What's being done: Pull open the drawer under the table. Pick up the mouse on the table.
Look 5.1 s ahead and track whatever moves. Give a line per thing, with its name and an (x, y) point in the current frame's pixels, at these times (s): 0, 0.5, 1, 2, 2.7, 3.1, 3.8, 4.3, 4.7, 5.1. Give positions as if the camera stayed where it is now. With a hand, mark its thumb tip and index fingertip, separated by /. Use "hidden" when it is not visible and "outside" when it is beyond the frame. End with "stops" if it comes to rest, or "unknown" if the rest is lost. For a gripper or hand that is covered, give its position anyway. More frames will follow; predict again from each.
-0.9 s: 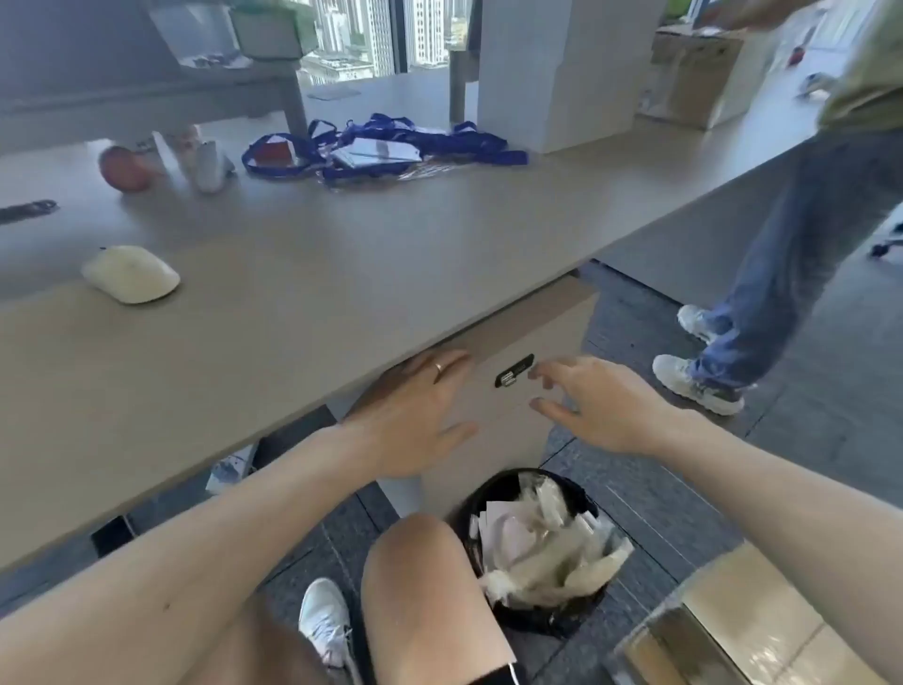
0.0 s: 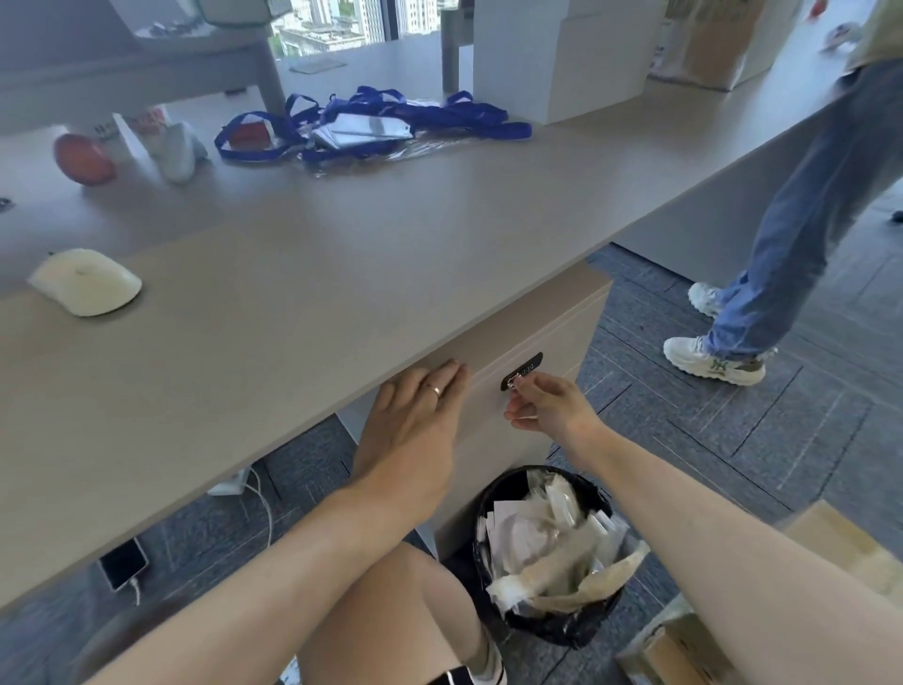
beige drawer with black lock: (514, 381) (549, 410) (580, 450) (591, 463) (562, 455) stops
white computer mouse: (86, 281) (86, 281) (86, 281) (86, 281) (86, 281) (86, 281) (48, 279) (72, 287) (329, 263) (597, 313)
left hand: (432, 433)/(463, 354) (445, 444)/(468, 362) (438, 436)/(465, 367) (439, 434)/(463, 369) (320, 358)/(324, 292) outside outside outside (48, 391)/(47, 319) (441, 415)/(430, 328)
right hand: (518, 380)/(514, 399) (567, 421)/(557, 439) (644, 495)/(634, 509) (667, 511)/(647, 521) (614, 389)/(668, 405) (249, 280)/(318, 268) outside (72, 301)/(47, 275) (337, 279)/(315, 252) (594, 332)/(571, 287)

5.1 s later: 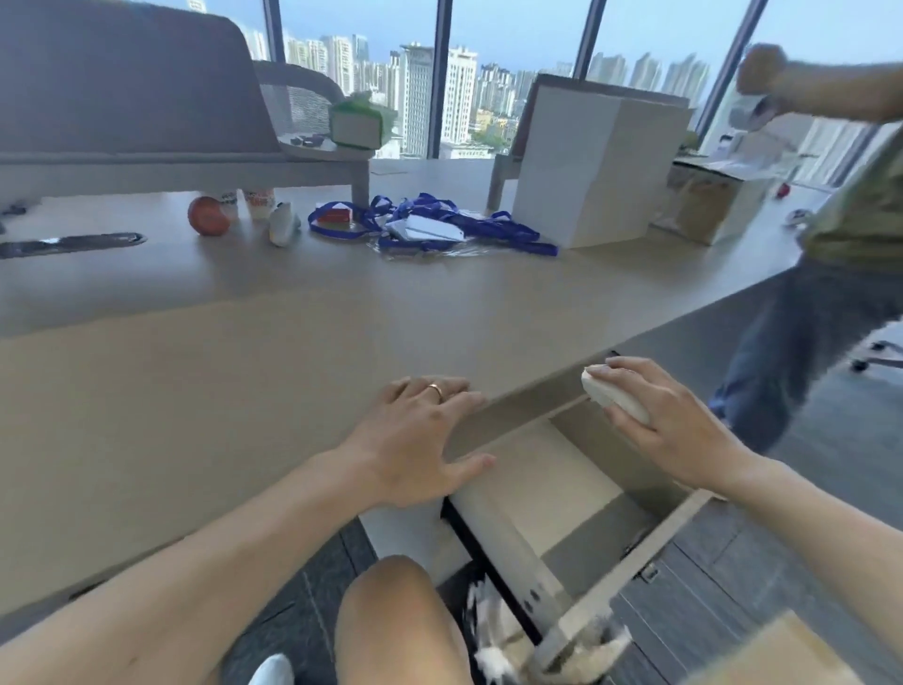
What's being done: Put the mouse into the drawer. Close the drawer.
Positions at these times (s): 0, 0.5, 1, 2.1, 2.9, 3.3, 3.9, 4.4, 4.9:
beige drawer with black lock: (576, 525) (576, 525) (576, 525) (576, 525) (573, 504) (545, 460) (527, 448) stops
white computer mouse: (615, 395) (631, 449) (606, 464) (577, 481) (577, 481) hidden hidden hidden hidden
left hand: (497, 453)/(489, 389) (563, 505)/(561, 432) (542, 501)/(518, 416) (532, 506)/(521, 422) (550, 487)/(505, 425) (520, 463)/(513, 425) (467, 460)/(507, 428) (458, 465)/(508, 421) (455, 470)/(509, 421)
right hand: (608, 412)/(592, 375) (617, 461)/(601, 423) (588, 482)/(573, 445) (584, 462)/(589, 426) (633, 485)/(636, 472) (573, 433)/(591, 423) (553, 427)/(567, 412) (550, 429)/(558, 410) (548, 429)/(558, 413)

